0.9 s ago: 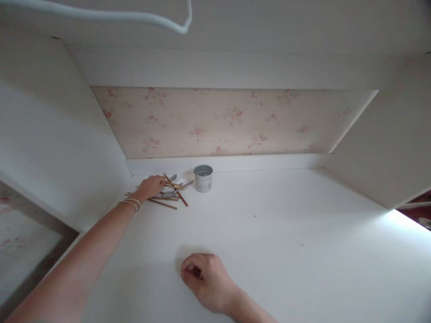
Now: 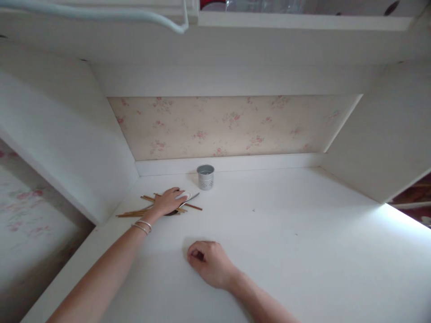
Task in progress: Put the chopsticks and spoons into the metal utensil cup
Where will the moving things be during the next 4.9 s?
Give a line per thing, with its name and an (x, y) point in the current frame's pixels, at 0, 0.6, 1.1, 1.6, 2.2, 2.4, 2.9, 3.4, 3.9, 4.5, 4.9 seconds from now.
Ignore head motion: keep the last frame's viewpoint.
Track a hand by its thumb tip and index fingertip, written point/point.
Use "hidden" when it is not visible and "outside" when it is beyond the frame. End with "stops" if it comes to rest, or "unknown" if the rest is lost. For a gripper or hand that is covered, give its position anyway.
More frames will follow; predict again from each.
metal utensil cup: (205, 177) (205, 177) (205, 177) (211, 180) (221, 217) stops
reddish-brown wooden chopstick: (189, 205) (178, 227) (176, 228) (176, 228) (176, 228) (176, 228) (176, 228) (176, 228) (177, 223) (186, 179) (213, 176)
wooden chopstick: (133, 214) (128, 225) stops
large metal spoon: (185, 202) (179, 237) stops
white ceramic spoon: (183, 197) (178, 224) (173, 231) stops
left hand: (186, 197)/(185, 194) (179, 217)/(182, 208) (173, 213)/(179, 207) (173, 245)/(170, 256) (179, 250)/(177, 259) (179, 250)/(176, 259) (153, 220)/(154, 228) (172, 218)/(166, 229) (175, 216)/(174, 225) (190, 183)/(190, 183) (218, 178)/(217, 181)
right hand: (193, 258)/(188, 262) (191, 256)/(186, 259) (203, 190)/(206, 178) (210, 183)/(212, 182) (223, 229)/(223, 224) (229, 230)/(229, 216) (239, 216)/(239, 221) (236, 219)/(235, 223) (236, 220)/(233, 222) (244, 218)/(239, 212) (249, 218)/(244, 211)

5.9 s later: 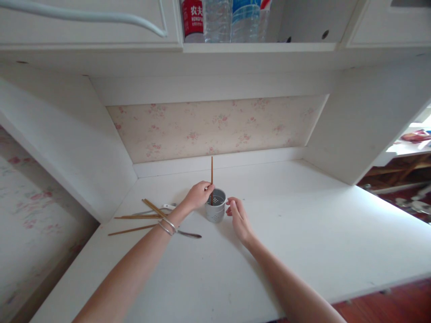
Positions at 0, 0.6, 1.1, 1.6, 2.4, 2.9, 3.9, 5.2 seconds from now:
wooden chopstick: (160, 211) (160, 211) (160, 211) (160, 211) (154, 205) (203, 184) (222, 186) (220, 185)
left hand: (214, 185)/(215, 190) (215, 186)/(217, 189) (223, 212)/(205, 189) (223, 215)/(215, 198) (222, 218)/(214, 197) (221, 215)/(215, 199) (224, 219)/(216, 197) (155, 208)/(159, 211)
right hand: (233, 202)/(227, 201) (232, 202)/(226, 201) (230, 203)/(227, 197) (161, 211)/(158, 213) (162, 215)/(156, 208) (190, 182)/(185, 176) (219, 186)/(217, 195) (218, 205)/(220, 193)

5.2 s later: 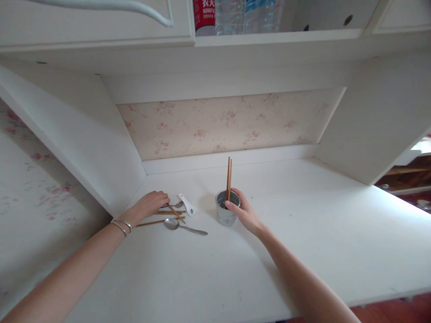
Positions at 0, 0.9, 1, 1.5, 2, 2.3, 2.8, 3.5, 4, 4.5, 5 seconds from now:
metal utensil cup: (227, 208) (227, 209) (228, 208) (227, 210) (227, 210) (225, 211) (222, 209) (222, 210) (222, 210) (215, 212) (223, 210)
wooden chopstick: (171, 208) (219, 166) (222, 172) (225, 182) (224, 182) (221, 186) (221, 186) (221, 186) (221, 186) hidden hidden
wooden chopstick: (157, 212) (157, 212) (157, 212) (157, 212) (157, 212) (157, 212) (157, 212) (156, 212) (157, 209) (200, 164) (230, 175)
left hand: (165, 204)/(168, 207) (223, 170)/(222, 171) (226, 175)/(226, 177) (228, 186)/(228, 187) (226, 186)/(227, 187) (221, 193)/(222, 187) (231, 221)/(222, 198) (230, 221)/(224, 205) (230, 222)/(224, 204) (228, 222)/(224, 207) (231, 221)/(223, 202)
right hand: (228, 202)/(229, 190) (229, 202)/(229, 190) (228, 203)/(229, 190) (227, 203)/(228, 190) (227, 204)/(227, 190) (227, 204)/(227, 191) (234, 191)/(233, 184) (164, 218)/(165, 215) (169, 219)/(169, 213) (198, 179)/(197, 175) (228, 189)/(226, 186)

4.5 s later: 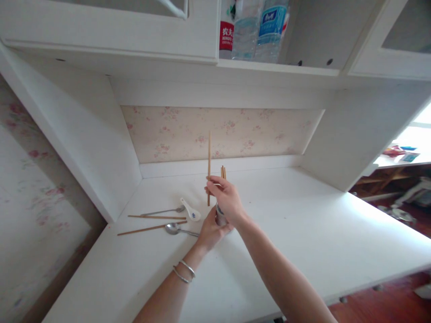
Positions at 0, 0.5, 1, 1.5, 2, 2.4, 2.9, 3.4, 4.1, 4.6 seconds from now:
metal utensil cup: (221, 215) (228, 213) (228, 215) (229, 215) stops
wooden chopstick: (209, 169) (234, 180) (229, 193) stops
wooden chopstick: (157, 216) (157, 216) (157, 216) (157, 216) (157, 216) (157, 216) (157, 216) (157, 216) (157, 208) (191, 173)
left hand: (233, 224)/(229, 210) (236, 224)/(227, 205) (235, 224)/(227, 205) (237, 225)/(229, 206) (237, 227)/(229, 206) (236, 227)/(229, 204) (206, 216)/(204, 213) (158, 214)/(150, 223) (153, 203)/(154, 212) (189, 169)/(186, 179)
right hand: (209, 182)/(206, 179) (233, 193)/(230, 190) (232, 197)/(227, 194) (235, 195)/(230, 194) (233, 196)/(227, 198) stops

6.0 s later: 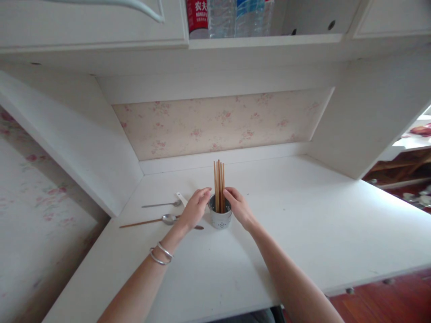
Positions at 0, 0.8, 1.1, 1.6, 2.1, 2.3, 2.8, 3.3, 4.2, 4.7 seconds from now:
wooden chopstick: (151, 222) (151, 222) (151, 223) (148, 210) (203, 166) (237, 165) (226, 185) stops
left hand: (209, 193)/(213, 189) (227, 226)/(219, 202) (228, 224)/(219, 201) (228, 224)/(218, 201) (227, 223)/(222, 204) (229, 224)/(219, 201) (230, 224)/(220, 200) (222, 222)/(213, 197) (182, 210)/(179, 215) (183, 223)/(183, 228)
right hand: (226, 191)/(222, 191) (142, 230)/(145, 223) (150, 226)/(151, 227) (152, 213)/(150, 211) (196, 179)/(196, 175) (232, 175)/(232, 173) (225, 193)/(225, 195) (222, 197)/(221, 193) stops

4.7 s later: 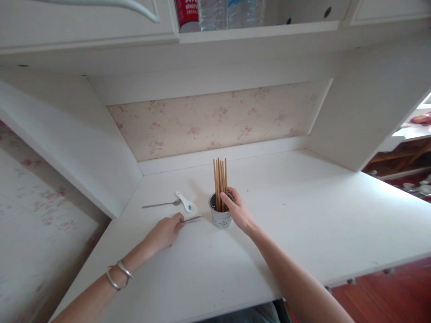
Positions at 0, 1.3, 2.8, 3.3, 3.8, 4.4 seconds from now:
metal utensil cup: (221, 210) (221, 212) hidden (220, 211) (216, 218) (222, 213)
large metal spoon: (185, 221) (209, 193) (215, 200) stops
long thin metal spoon: (162, 205) (162, 205) hidden (145, 209) (199, 187) (235, 190)
left hand: (183, 222)/(184, 226) (215, 194)/(211, 188) unknown

